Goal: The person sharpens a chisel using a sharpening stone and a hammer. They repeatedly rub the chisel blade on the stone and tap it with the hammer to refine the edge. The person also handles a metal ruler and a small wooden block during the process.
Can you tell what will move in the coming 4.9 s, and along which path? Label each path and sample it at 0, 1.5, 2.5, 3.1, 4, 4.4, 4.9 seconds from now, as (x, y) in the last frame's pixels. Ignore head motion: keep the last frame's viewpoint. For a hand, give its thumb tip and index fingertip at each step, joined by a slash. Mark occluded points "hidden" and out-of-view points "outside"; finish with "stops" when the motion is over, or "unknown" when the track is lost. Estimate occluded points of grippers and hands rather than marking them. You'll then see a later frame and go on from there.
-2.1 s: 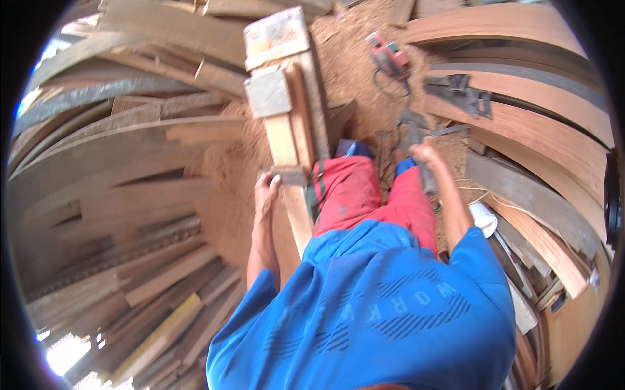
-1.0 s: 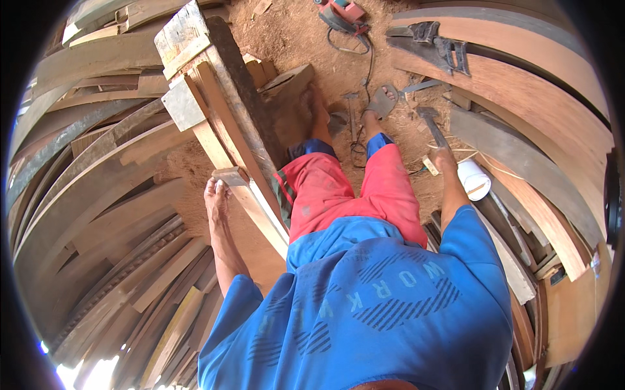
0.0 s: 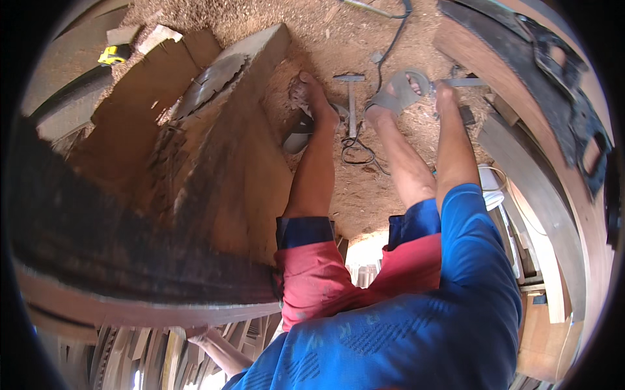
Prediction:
small dark wooden block: hidden outside outside (160, 380) (208, 270) (211, 277) (213, 279)
metal try square: (457, 83) outside outside (68, 325) (485, 117) (419, 102) (419, 102)
left hand: (166, 320)/(160, 294) outside outside (145, 368)/(140, 361) (187, 272)/(187, 259) (192, 271)/(188, 255) (203, 282)/(190, 267)

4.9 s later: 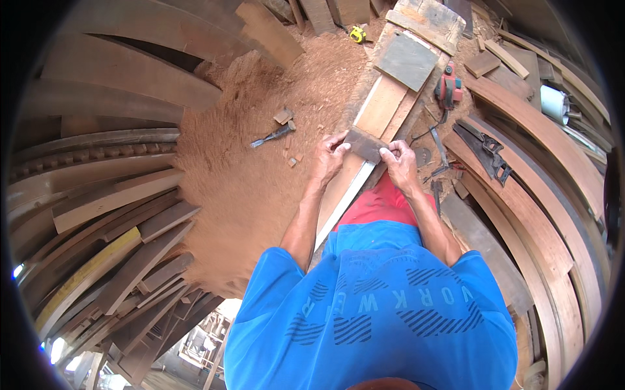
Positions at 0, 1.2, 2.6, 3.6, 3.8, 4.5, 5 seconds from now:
left hand: (346, 146)/(346, 133) (351, 140)/(347, 129) (350, 140)/(349, 128) (350, 138)/(347, 127) (351, 137)/(347, 128) (353, 135)/(350, 128) (345, 134)/(344, 131)

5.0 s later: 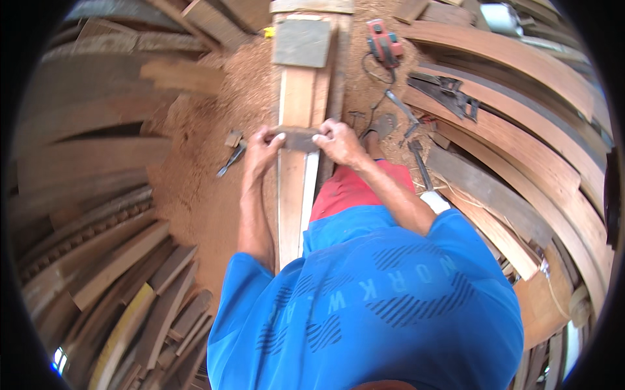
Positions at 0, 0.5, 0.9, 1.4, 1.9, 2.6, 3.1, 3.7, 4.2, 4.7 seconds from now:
dark wooden mallet: (420, 163) (420, 163) (420, 163) (417, 158) (401, 152) stops
small dark wooden block: (297, 139) (277, 149) (260, 164) (227, 196) (237, 188) (226, 202) (227, 196) (274, 156) (295, 148) (304, 142)
black pencil: hidden hidden hidden hidden hidden (402, 143) (404, 142) (400, 129) (388, 97) (302, 116)
left hand: (283, 136)/(282, 134) (264, 147)/(262, 144) (252, 156)/(246, 154) (214, 171)/(204, 166) (227, 163)/(214, 159) (215, 171)/(200, 170) (221, 167)/(206, 162) (263, 150)/(255, 142) (282, 147)/(277, 144) (292, 141)/(289, 138)
right hand: (317, 138)/(325, 138) (393, 149)/(393, 151) (406, 153)/(405, 154) (416, 170)/(421, 169) (398, 170)/(402, 169) (398, 146)/(399, 148) (405, 144)/(406, 143) (405, 130)/(406, 132) (373, 98)/(366, 99) (297, 120)/(295, 115)

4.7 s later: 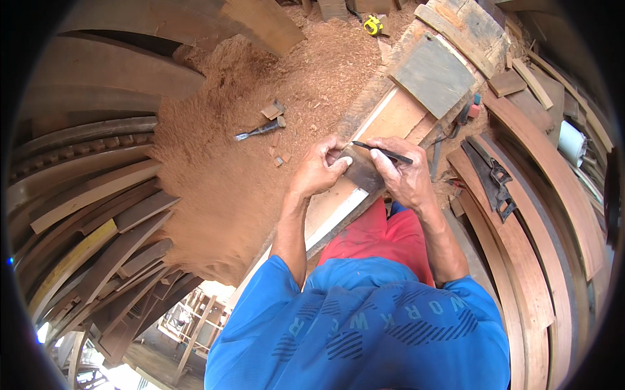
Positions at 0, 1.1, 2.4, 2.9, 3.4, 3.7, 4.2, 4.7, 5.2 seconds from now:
small dark wooden block: (359, 169) (361, 169) (357, 167) (407, 168) (448, 181) (439, 195) (424, 177) stops
black pencil: (383, 152) (403, 175) (393, 169) (437, 180) (457, 192) (448, 204) (434, 193) (432, 201) (432, 201)
left hand: (348, 161)/(344, 154) (347, 159)/(344, 153) (341, 158)/(339, 146) (348, 166)/(328, 139) (331, 164)/(315, 141) (315, 161)/(299, 140) (309, 171)/(296, 147) (322, 161)/(298, 136) (315, 165)/(286, 143)
right hand: (378, 155)/(374, 145) (398, 174)/(397, 167) (378, 177)/(388, 172) (421, 184)/(422, 178) (450, 189)/(449, 193) (442, 201)/(439, 207) (429, 190)/(426, 192) (405, 202)/(407, 207) (407, 205)/(406, 209)

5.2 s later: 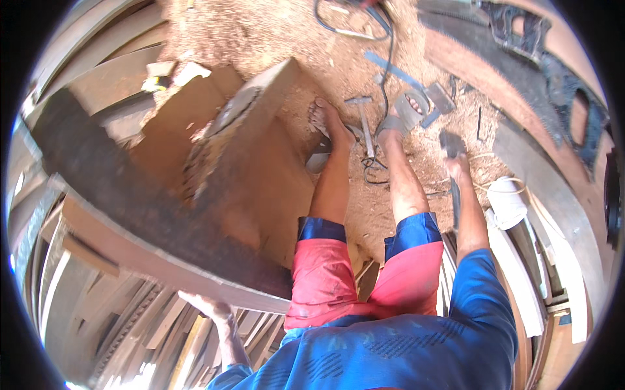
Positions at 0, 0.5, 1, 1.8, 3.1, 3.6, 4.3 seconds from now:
dark wooden mallet: (453, 159) (411, 211) (270, 268) (158, 363) hidden hidden (77, 192)
chisel: (218, 221) (218, 221) (222, 220) (224, 287) (236, 285) (237, 280) (256, 298)
left hand: (198, 286)/(186, 273) (209, 267)/(211, 264) (233, 211)/(224, 208) (227, 272)/(221, 258) (233, 269)/(229, 257) (231, 265)/(227, 251) (240, 269)/(237, 264)
right hand: (445, 155)/(448, 160) (415, 155)/(423, 157) (312, 199)/(329, 198) (155, 327)/(155, 312) outside (78, 373)/(72, 364) (102, 193)/(99, 168)

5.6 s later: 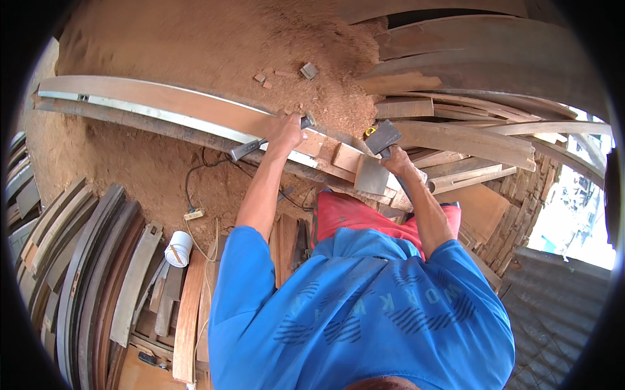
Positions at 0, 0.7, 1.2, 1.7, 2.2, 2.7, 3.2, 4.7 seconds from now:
dark wooden mallet: (389, 152) (414, 115) (386, 96) (357, 124) (350, 121) (356, 101) (385, 102) (443, 108)
chisel: (272, 137) (282, 132) (283, 129) (281, 132) (279, 136) (275, 136) (274, 136) (310, 163)
flat grey square slab: (371, 175) (384, 140) (374, 128) (358, 136) (329, 129) hidden hidden hidden
left hand: (305, 136)/(296, 121) (305, 126)/(303, 117) (302, 119)/(302, 114) (299, 119)/(301, 117) (296, 125)/(294, 119) (300, 130)/(290, 118) (297, 131)/(289, 119) (318, 143)/(308, 144)
right hand: (380, 162)/(388, 152) (401, 126)/(411, 113) (379, 109)/(384, 94) (341, 128)/(346, 127) (328, 122)/(327, 123) (345, 106)/(342, 98) (375, 115)/(373, 111) (427, 131)/(416, 119)

